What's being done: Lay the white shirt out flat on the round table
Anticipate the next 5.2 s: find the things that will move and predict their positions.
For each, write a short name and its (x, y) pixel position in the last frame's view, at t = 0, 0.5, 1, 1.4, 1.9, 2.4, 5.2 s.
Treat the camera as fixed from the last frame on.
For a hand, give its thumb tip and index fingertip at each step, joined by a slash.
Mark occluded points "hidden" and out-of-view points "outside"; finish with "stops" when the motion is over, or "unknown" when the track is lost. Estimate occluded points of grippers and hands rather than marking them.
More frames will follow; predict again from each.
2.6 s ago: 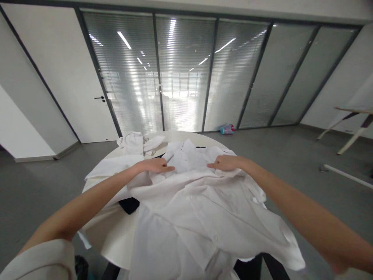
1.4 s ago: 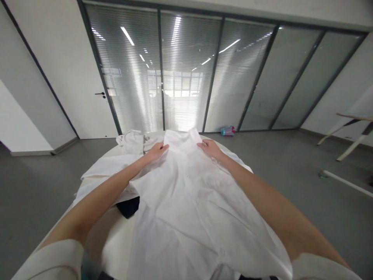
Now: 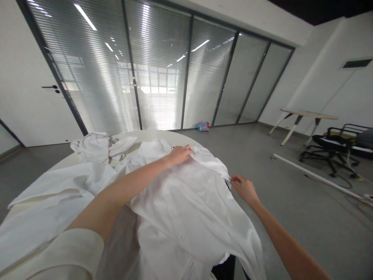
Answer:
white button-up shirt: (186, 206) (195, 197) (173, 213) outside hidden hidden (141, 247)
left hand: (189, 155)/(193, 155) (194, 149)/(195, 141) (187, 165)/(187, 165) (131, 231)/(110, 242) outside unknown
right hand: (233, 180)/(233, 179) (249, 138)/(247, 138) (225, 167)/(231, 174) (238, 223)/(244, 232) (193, 275)/(186, 228) (191, 220)/(186, 205) (163, 172)/(163, 167)

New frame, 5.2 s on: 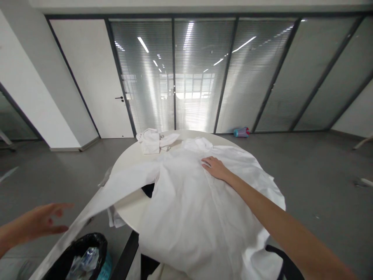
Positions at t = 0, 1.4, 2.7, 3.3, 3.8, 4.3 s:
white button-up shirt: (198, 198) (195, 188) stops
pinkish-white button-up shirt: (154, 141) (158, 137) (182, 141) (210, 141) (198, 154) (210, 148)
left hand: (65, 223)/(71, 213) (153, 140)/(151, 137) (167, 134)/(166, 134) unknown
right hand: (203, 164)/(202, 161) (191, 170)/(195, 160) (199, 142)/(201, 140) (250, 107)/(240, 111) (239, 120)/(233, 127) (258, 118)/(257, 117)

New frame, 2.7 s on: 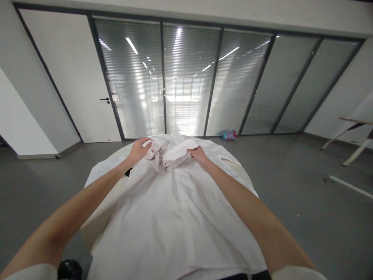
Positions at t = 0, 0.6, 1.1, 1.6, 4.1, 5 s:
pinkish-white button-up shirt: (168, 151) (198, 149) (185, 166) (197, 160) (199, 173) (174, 178)
right hand: (188, 149)/(189, 147) (236, 114)/(227, 118) (226, 127)/(221, 135) (245, 127)/(244, 126) (239, 128)/(236, 125) (220, 151)/(219, 151)

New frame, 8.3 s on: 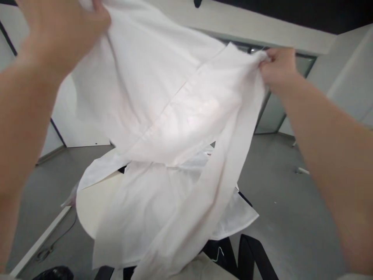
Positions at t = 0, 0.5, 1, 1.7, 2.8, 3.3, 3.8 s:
pinkish-white button-up shirt: (172, 109) (164, 178) (161, 172) (160, 170) (162, 167) (155, 170) (148, 173)
right hand: (253, 68)/(248, 70) (189, 155)/(192, 155) (185, 130)/(184, 129) (175, 138)/(177, 134) (248, 118)/(251, 126) unknown

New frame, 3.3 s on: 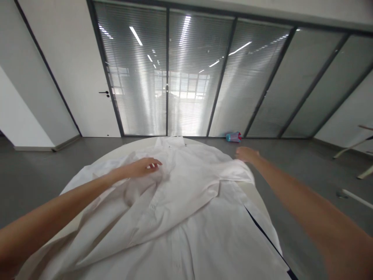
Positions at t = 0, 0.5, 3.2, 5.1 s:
pinkish-white button-up shirt: (151, 197) (142, 198) (147, 192) (155, 192)
left hand: (158, 168)/(161, 167) (100, 178)/(106, 174) (44, 197)/(34, 205) (62, 257)/(86, 235)

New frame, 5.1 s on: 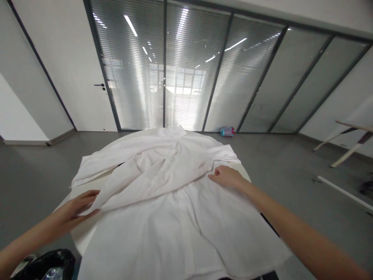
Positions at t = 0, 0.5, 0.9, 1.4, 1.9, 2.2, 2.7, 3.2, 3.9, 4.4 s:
pinkish-white button-up shirt: (163, 167) (162, 162) (169, 170) (171, 197) (178, 215) (176, 206) (178, 207) (179, 190) (174, 185) (172, 183)
left hand: (98, 209)/(110, 199) (86, 155)/(106, 145) (75, 142)/(104, 125) (79, 236)/(96, 210) outside/(95, 268) (74, 245)/(83, 216) (148, 158)/(151, 155) (162, 148)/(159, 143) (159, 144)/(156, 139) (175, 147)/(171, 140)
right hand: (209, 175)/(214, 176) (210, 152)/(204, 147) (224, 163)/(220, 156) (243, 180)/(254, 154) (261, 218)/(250, 187) (274, 231)/(258, 192) (231, 180)/(228, 177) (201, 153)/(204, 146) (197, 148)/(201, 142) (193, 144)/(196, 139)

